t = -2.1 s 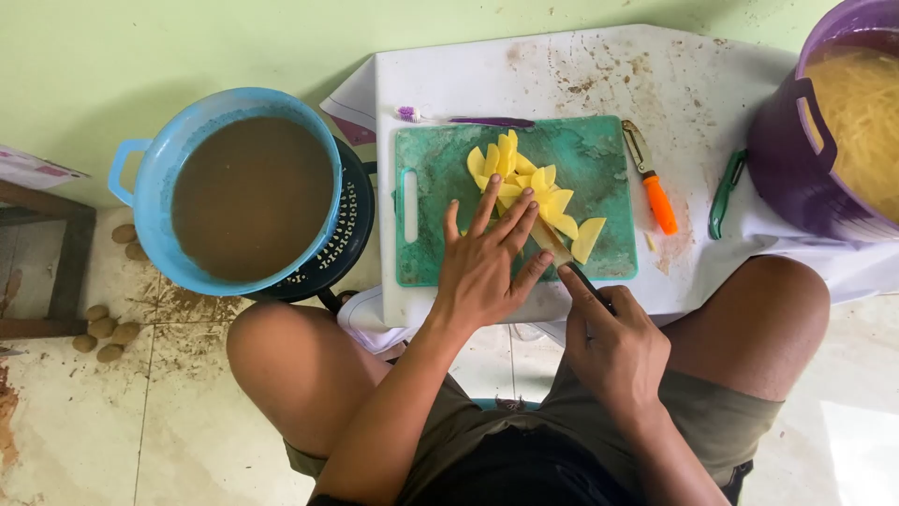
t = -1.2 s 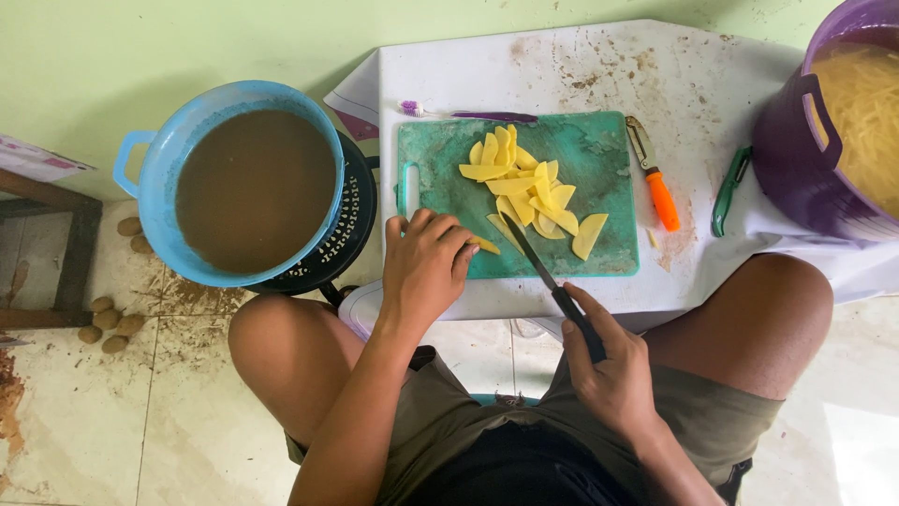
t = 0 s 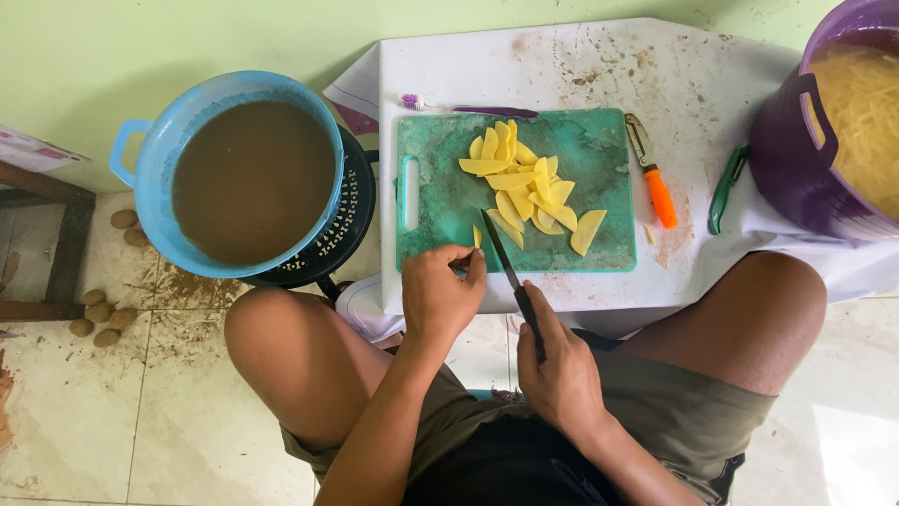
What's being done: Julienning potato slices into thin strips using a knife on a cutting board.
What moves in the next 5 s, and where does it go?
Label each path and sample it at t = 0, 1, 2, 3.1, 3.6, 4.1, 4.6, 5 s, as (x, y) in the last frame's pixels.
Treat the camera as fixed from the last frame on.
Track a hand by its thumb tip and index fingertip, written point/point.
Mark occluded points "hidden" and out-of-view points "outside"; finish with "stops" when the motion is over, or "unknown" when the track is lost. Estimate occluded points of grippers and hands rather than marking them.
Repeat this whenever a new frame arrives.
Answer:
black-handled kitchen knife: (513, 281) (492, 278) (494, 280) (488, 276) (506, 295) (574, 239) (527, 288) (517, 290)
left hand: (476, 257)/(472, 258) (468, 255)/(474, 255) (468, 256)/(473, 257) (467, 258)/(471, 260) (463, 255)/(467, 255) (465, 255)/(463, 239) stops
right hand: (528, 335)/(532, 282) (509, 338)/(505, 280) (512, 342)/(508, 284) (503, 337)/(499, 282) (527, 356)/(520, 299) (588, 286)/(588, 239) (547, 344)/(544, 294) (535, 346)/(534, 294)

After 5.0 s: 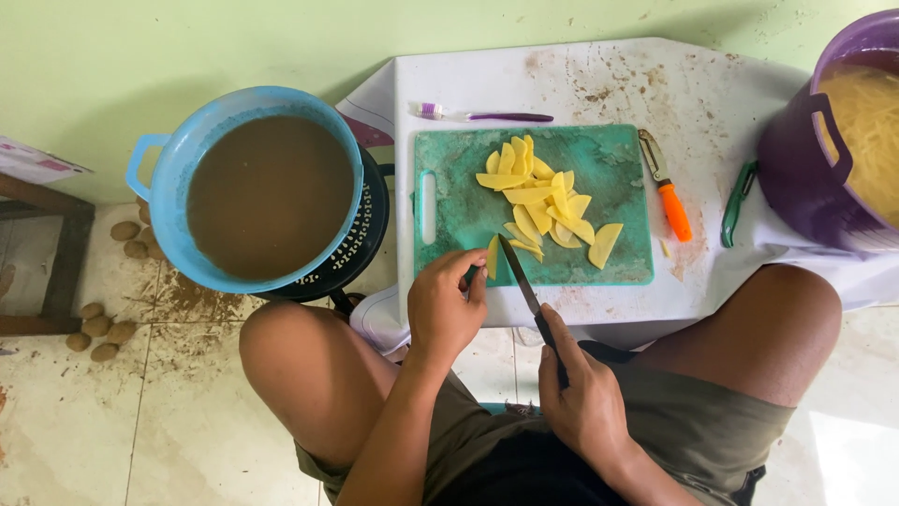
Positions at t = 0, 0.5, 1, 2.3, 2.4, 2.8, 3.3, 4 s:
black-handled kitchen knife: (532, 304) (508, 285) (504, 282) (513, 295) (514, 294) (513, 292) (513, 297) (520, 280)
right hand: (551, 360)/(549, 308) (533, 332)/(522, 288) (532, 333)/(517, 287) (539, 345)/(525, 299) (539, 345)/(526, 297) (539, 344)/(525, 295) (540, 349)/(526, 298) (540, 321)/(523, 276)

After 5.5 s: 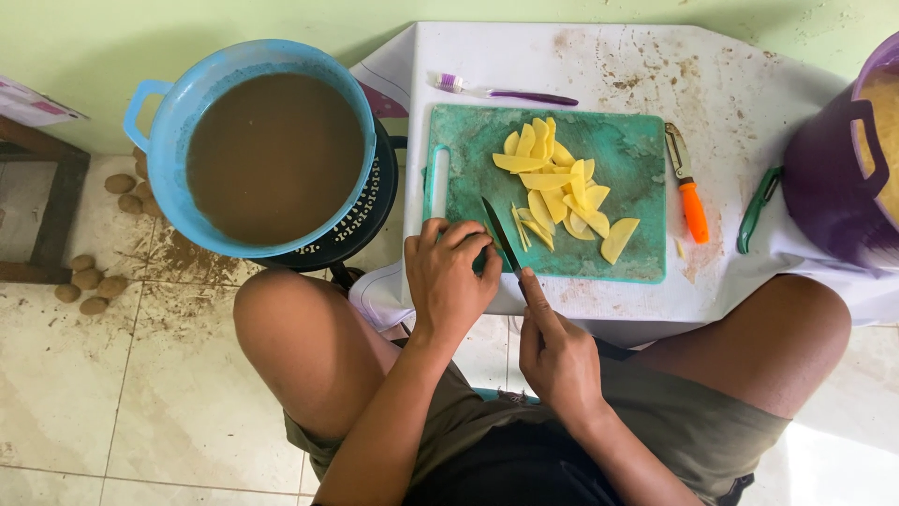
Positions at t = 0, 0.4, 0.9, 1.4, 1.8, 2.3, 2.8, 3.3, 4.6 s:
black-handled kitchen knife: (517, 268) (536, 294) (524, 281) (531, 282) (548, 280) (653, 275) (641, 269) (609, 265) (660, 215)
pile of potato slices: (551, 176) (551, 176) (551, 176) (551, 176) (551, 176) (551, 176) (551, 176) (551, 176) (570, 199)
left hand: (488, 245)/(493, 243) (488, 246)/(491, 243) (471, 239)/(473, 234) (484, 244)/(480, 233) (486, 241)/(482, 233) (490, 244)/(490, 227) (492, 245)/(493, 229) (514, 249)/(513, 231) (600, 181)/(596, 161)
right hand: (534, 312)/(522, 265) (558, 345)/(550, 296) (548, 324)/(535, 281) (556, 328)/(544, 283) (573, 330)/(563, 285) (673, 323)/(682, 298) (688, 291)/(675, 268) (652, 290)/(642, 266) (724, 209)/(688, 189)

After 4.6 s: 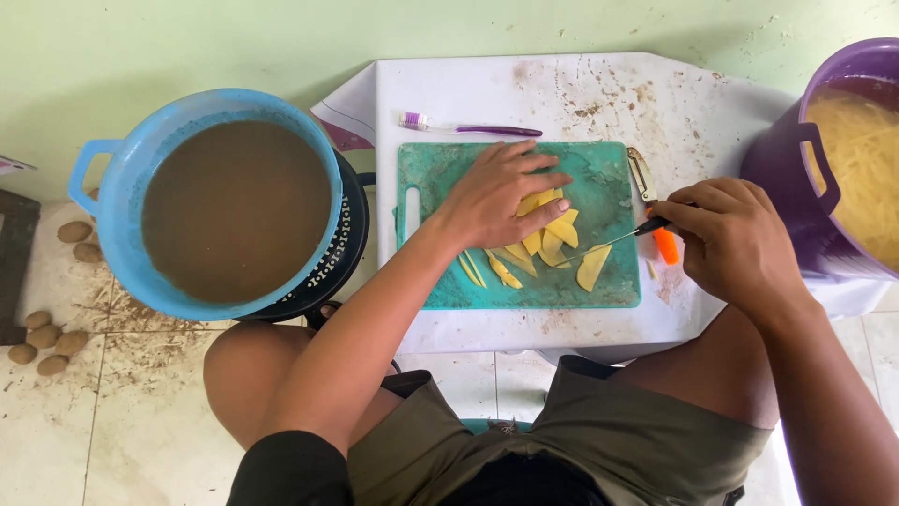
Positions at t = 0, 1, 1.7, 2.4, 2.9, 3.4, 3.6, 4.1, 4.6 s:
black-handled kitchen knife: (629, 233) (579, 168) (605, 270) (611, 205) (685, 244) (605, 187) (605, 183) (554, 200) (614, 200)
pile of potato slices: (541, 222) (505, 176) (509, 173) (503, 179) (510, 176) (512, 179) (510, 173) stops
half-moon potato slice: (593, 267) (593, 267) (593, 267) (593, 267) (593, 267) (550, 187) (549, 176) (564, 176) (564, 176)
orange-handled peeler: (652, 205) (652, 205) (652, 205) (652, 205) (652, 205) (642, 158) (639, 158) (651, 157) (651, 157)
left hand: (568, 205)/(564, 182) (509, 164)/(518, 153) (513, 160)/(516, 151) (515, 169)/(515, 156) (516, 165)/(516, 155) (510, 161)/(518, 156) (510, 160)/(516, 151) (487, 145)/(510, 135) (490, 148)/(502, 128)
right hand: (689, 226)/(654, 208) (613, 159)/(602, 152) (658, 286)/(639, 259) (654, 206)/(634, 189) (730, 247)/(704, 229) (651, 187)/(633, 170) (660, 188)/(635, 166) (590, 194)/(582, 188) (656, 212)/(647, 202)

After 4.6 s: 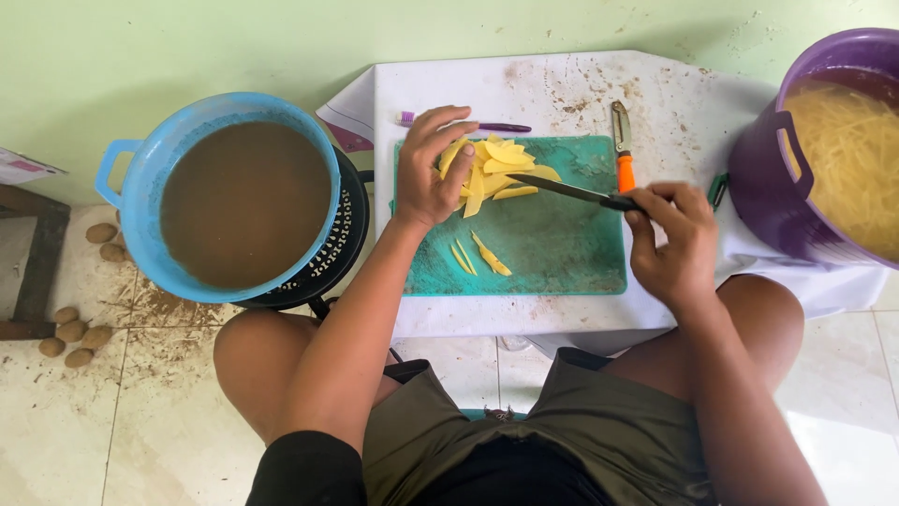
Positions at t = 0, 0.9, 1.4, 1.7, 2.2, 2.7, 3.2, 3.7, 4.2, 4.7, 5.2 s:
black-handled kitchen knife: (593, 197) (600, 271) (536, 282) (559, 281) (498, 295) (494, 300) stops
potato slice cut into strips: (462, 257) (462, 257) (514, 236) (552, 227) stops
potato slice cut into strips: hidden (446, 216) (459, 260) (476, 266) stops
left hand: (468, 148)/(482, 131) (442, 222)/(448, 217) (436, 261)/(453, 254) (463, 256)/(481, 252) (467, 270)/(468, 261) stops
right hand: (633, 207)/(623, 197) (621, 313)/(623, 295) (552, 325)/(557, 289) (569, 322)/(582, 289) (521, 345)/(511, 303) (519, 356)/(502, 307) (510, 355)/(498, 306) stops

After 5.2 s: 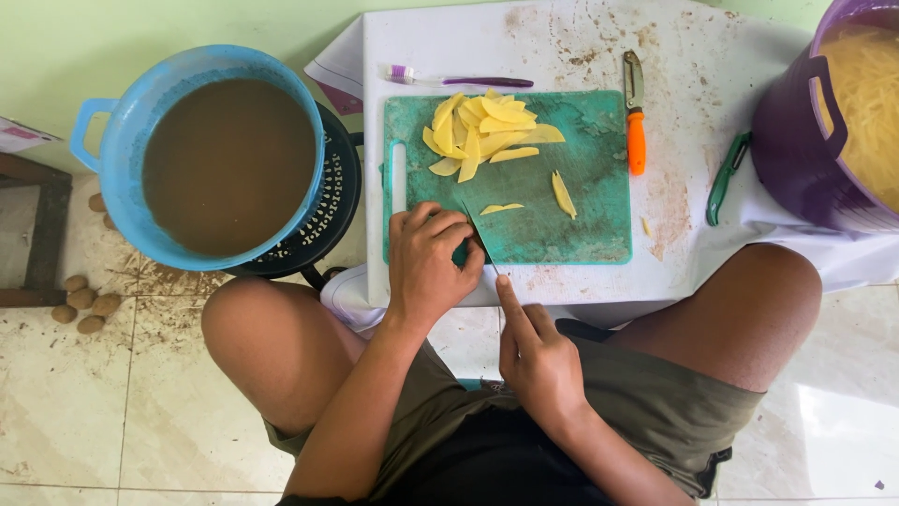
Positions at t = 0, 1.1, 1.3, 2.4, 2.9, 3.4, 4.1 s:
black-handled kitchen knife: (496, 271) (492, 269) (502, 279) (499, 282) (493, 271) (527, 285) (553, 254)
potato slice cut into strips: (475, 242) (474, 242) (476, 241) (472, 239) (471, 243) (474, 241) (525, 200)
left hand: (472, 239)/(473, 237) (471, 241)/(470, 242) (471, 241)/(471, 241) (470, 247)/(469, 239) (469, 246)/(468, 239) (465, 242)/(467, 235) (444, 216)/(444, 211)
right hand: (518, 326)/(506, 277) (514, 326)/(503, 276) (522, 334)/(511, 287) (521, 338)/(506, 290) (516, 326)/(500, 278) (551, 335)/(536, 293) (573, 299)/(560, 257)

